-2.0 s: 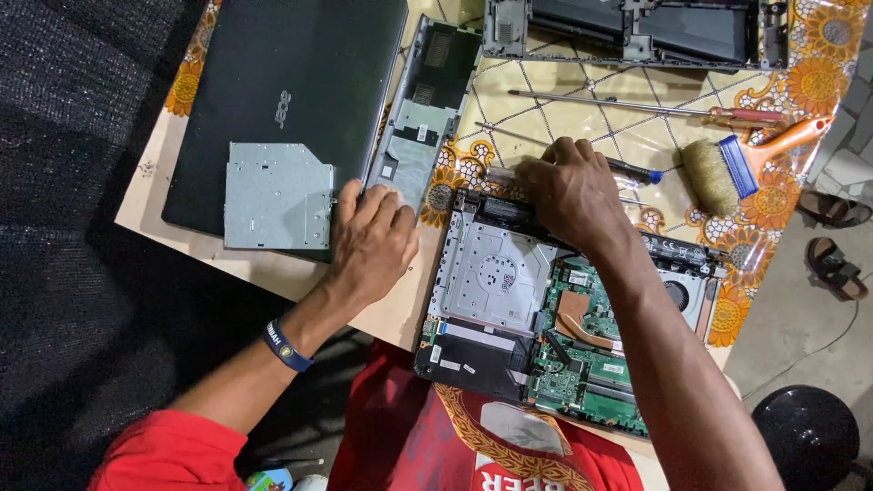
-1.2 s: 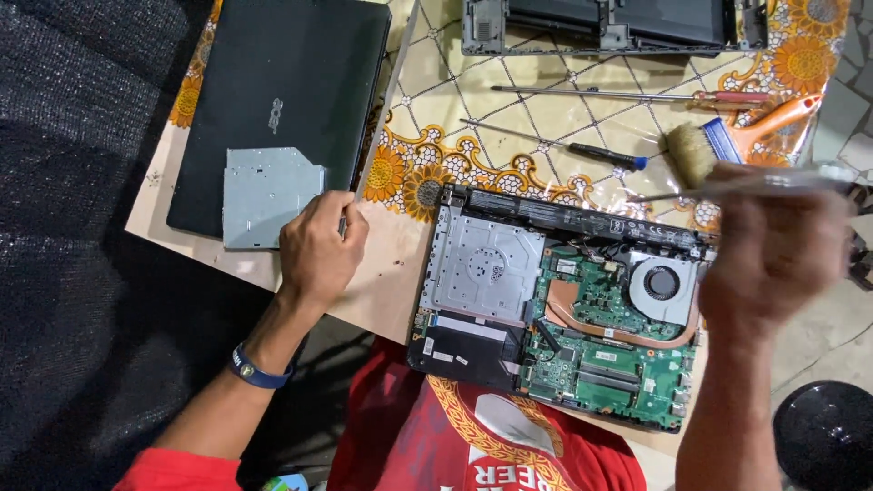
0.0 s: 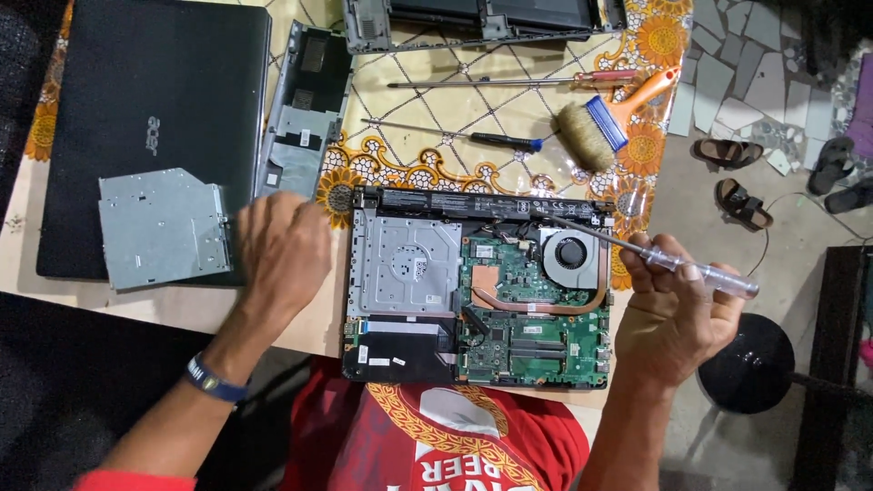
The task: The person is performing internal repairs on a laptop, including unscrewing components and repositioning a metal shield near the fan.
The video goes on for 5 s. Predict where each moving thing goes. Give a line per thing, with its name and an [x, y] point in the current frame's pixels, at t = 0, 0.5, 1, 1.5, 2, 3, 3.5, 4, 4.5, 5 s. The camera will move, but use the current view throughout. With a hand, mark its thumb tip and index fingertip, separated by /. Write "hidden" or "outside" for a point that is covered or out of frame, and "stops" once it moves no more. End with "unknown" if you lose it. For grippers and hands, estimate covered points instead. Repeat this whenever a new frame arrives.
clear-handled screwdriver: [655, 255] [660, 302] [634, 282] [529, 159] [507, 160] [516, 189] stops
long red-handled screwdriver: [516, 82] [516, 82] [510, 91] [555, 168] [569, 225] [576, 320] [547, 327] [542, 356] [546, 358] [560, 376]
left hand: [323, 222]/[318, 217] [449, 99]/[450, 72] [418, 106]/[428, 95] [368, 208]/[382, 205] [374, 275]/[376, 265] [430, 323]/[433, 323] [429, 327]/[433, 312] [458, 330]/[455, 325] [465, 335]/[460, 331] [457, 321]/[458, 321]
right hand: [688, 264]/[714, 267] [701, 328]/[725, 313] [679, 292]/[699, 288] [585, 146]/[622, 141] [538, 149]/[567, 158] [680, 320]/[685, 296] [650, 342]/[660, 322] [640, 400]/[671, 377] [642, 407]/[669, 384] [634, 429]/[669, 410]

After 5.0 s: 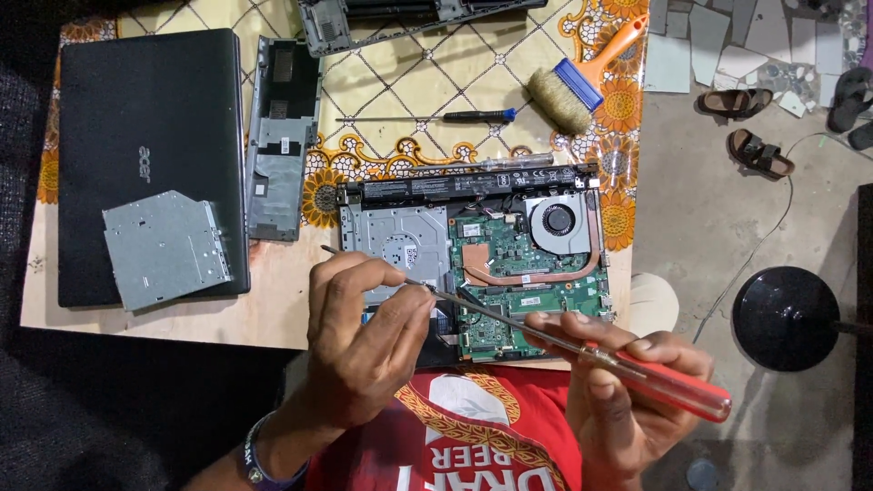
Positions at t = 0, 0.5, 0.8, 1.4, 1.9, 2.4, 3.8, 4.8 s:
long red-handled screwdriver: [525, 329] [517, 352] [521, 350] [534, 346] [547, 345] [599, 341] [603, 340] [612, 347]
left hand: [424, 291]/[422, 290] [427, 289]/[424, 303] [419, 292]/[426, 294] [425, 300]/[430, 305] [385, 299]/[384, 297] [380, 287]/[369, 273] [399, 305]/[402, 295] [386, 308]/[398, 302]
right hand: [607, 372]/[641, 350] [568, 407]/[606, 401] [573, 398]/[604, 387] [594, 385]/[624, 366] [601, 382]/[633, 363] [715, 385]/[740, 358] [741, 384]/[746, 359] [749, 385]/[761, 361]

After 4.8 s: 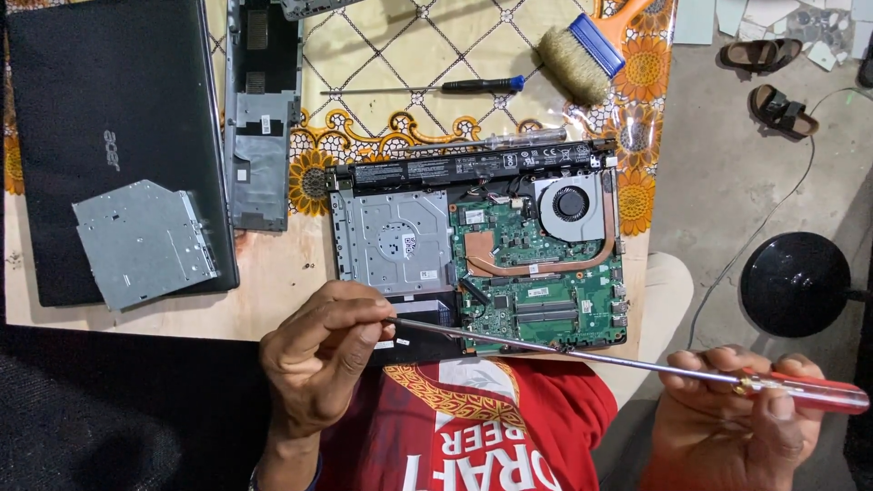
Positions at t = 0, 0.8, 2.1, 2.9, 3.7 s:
long red-handled screwdriver: [628, 363] [616, 352] [833, 385] [830, 345] [751, 258]
left hand: [376, 324]/[389, 315] [381, 326]/[354, 307] [531, 271]/[544, 256] [546, 269]/[556, 236] [668, 329]/[699, 221]
right hand: [775, 398]/[790, 371] [761, 373]/[762, 355] outside outside [722, 231]/[778, 262]

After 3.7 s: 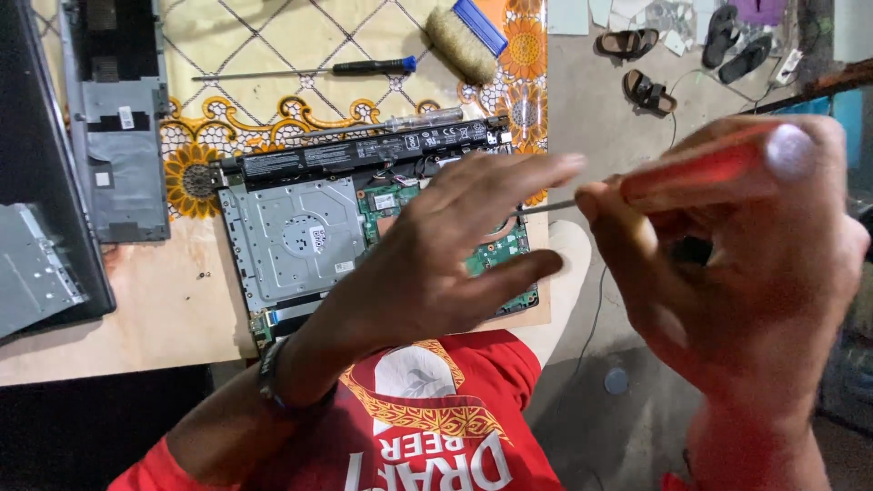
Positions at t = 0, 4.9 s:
long red-handled screwdriver: [614, 195] [687, 241]
left hand: [557, 270]/[571, 167] [437, 231]/[456, 210]

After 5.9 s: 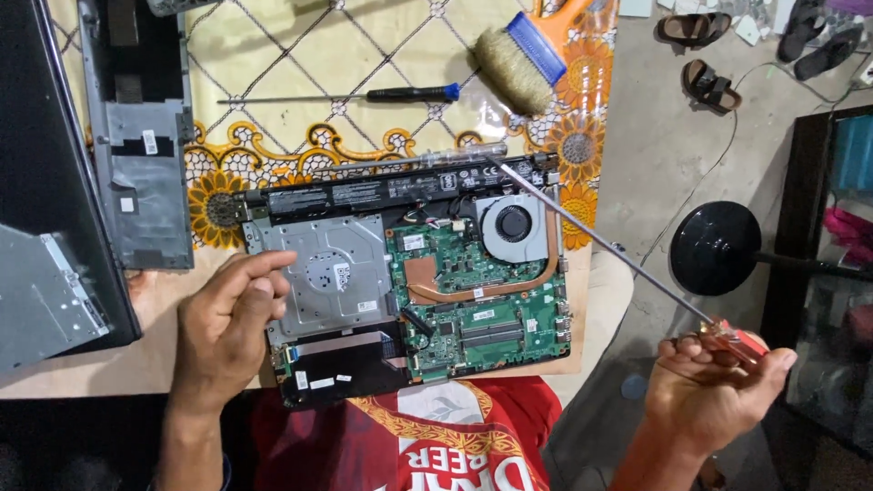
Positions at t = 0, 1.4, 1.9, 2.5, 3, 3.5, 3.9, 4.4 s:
long red-handled screwdriver: [634, 267] [653, 277] [646, 267] [639, 275] [637, 302] [644, 320] [642, 331] [556, 356]
left hand: [265, 280]/[291, 259] [184, 152]/[187, 147] [152, 148]/[145, 111] [236, 155]/[254, 148] [250, 155]/[262, 138] [209, 149]/[224, 140] [257, 158]/[263, 164] [402, 304]/[424, 295]
right hand: [789, 362]/[720, 343] [768, 383]/[731, 357] [744, 372]/[716, 330] [750, 386]/[730, 347] [769, 409]/[706, 358] [796, 442]/[728, 391] [796, 457]/[735, 400] [712, 436]/[674, 394]

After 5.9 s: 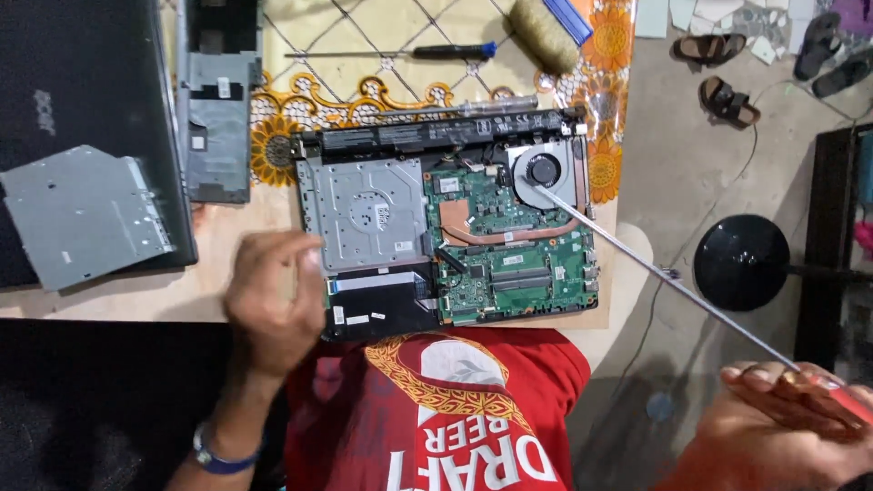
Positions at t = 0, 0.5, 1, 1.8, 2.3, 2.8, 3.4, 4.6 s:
long red-handled screwdriver: [709, 310] [711, 318] [730, 328] [714, 323] [712, 326] [708, 323] [639, 265] [454, 73]
left hand: [307, 251]/[313, 240] [455, 298]/[446, 279] [462, 288]/[451, 267] [523, 203]/[547, 165] [524, 194]/[546, 163] [523, 202]/[543, 168] [348, 179]/[344, 146] [229, 314]/[223, 292]
right hand: [862, 414]/[829, 385] [872, 457]/[800, 411] outside/[809, 424] outside/[814, 421] [871, 465]/[809, 423] [868, 461]/[808, 420] [817, 376]/[754, 341] [540, 59]/[537, 68]

